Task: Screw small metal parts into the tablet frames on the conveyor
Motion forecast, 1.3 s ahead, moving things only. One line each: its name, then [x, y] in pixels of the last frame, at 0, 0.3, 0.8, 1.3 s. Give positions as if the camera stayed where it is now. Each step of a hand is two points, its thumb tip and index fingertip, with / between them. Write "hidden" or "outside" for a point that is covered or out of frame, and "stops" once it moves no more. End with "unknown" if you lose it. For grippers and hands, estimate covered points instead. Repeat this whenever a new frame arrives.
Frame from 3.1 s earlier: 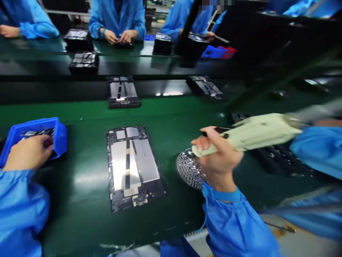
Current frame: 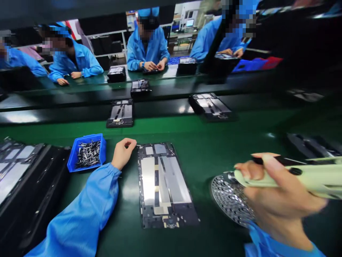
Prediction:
cream electric screwdriver: [299, 178] [261, 162] [206, 141] [145, 122]
left hand: [138, 141]/[134, 144] [137, 143]/[137, 145] [141, 150]/[142, 151] [141, 147]/[143, 149]
right hand: [259, 153]/[252, 160] [212, 150]/[210, 153] [172, 137]/[175, 141] [130, 123]/[135, 131]

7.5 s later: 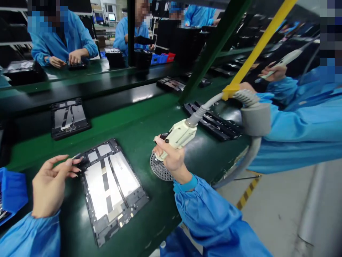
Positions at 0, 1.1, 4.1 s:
black tablet frame with silver panel: [111, 188] [111, 188] outside
small metal bracket: [75, 157] [86, 156] hidden
left hand: [79, 157]/[70, 159] [82, 158]/[83, 160] outside

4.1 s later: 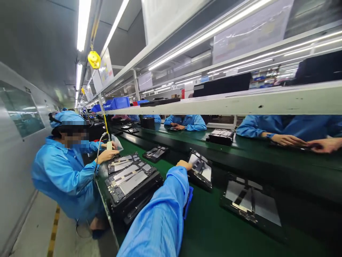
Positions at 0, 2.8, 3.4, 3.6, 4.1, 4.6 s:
black tablet frame with silver panel: [130, 180] outside outside stops
left hand: [195, 162]/[189, 161] outside/[234, 251] outside outside outside outside

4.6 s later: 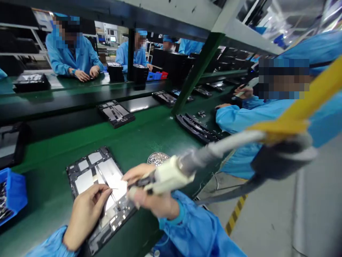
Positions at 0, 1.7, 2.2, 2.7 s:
cream electric screwdriver: [163, 178] hidden [72, 141] [54, 146]
small metal bracket: [114, 188] [70, 168] [76, 168] [76, 167]
left hand: [111, 189]/[110, 193] [69, 165]/[69, 170] [71, 169]/[72, 172] [73, 170]/[75, 171]

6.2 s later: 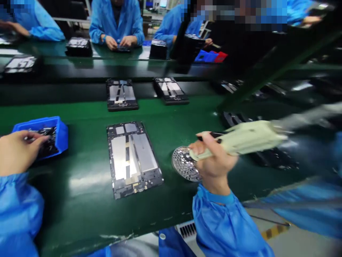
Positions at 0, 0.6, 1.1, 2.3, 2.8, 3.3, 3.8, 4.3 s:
cream electric screwdriver: [240, 141] [170, 166] hidden [219, 141] [218, 140] [177, 120] [131, 98] [113, 97]
small metal bracket: hidden [102, 149] [148, 162] [116, 132] [108, 129] [112, 127] [116, 128] [115, 128]
right hand: [198, 133]/[199, 140] [139, 171]/[141, 172] unknown

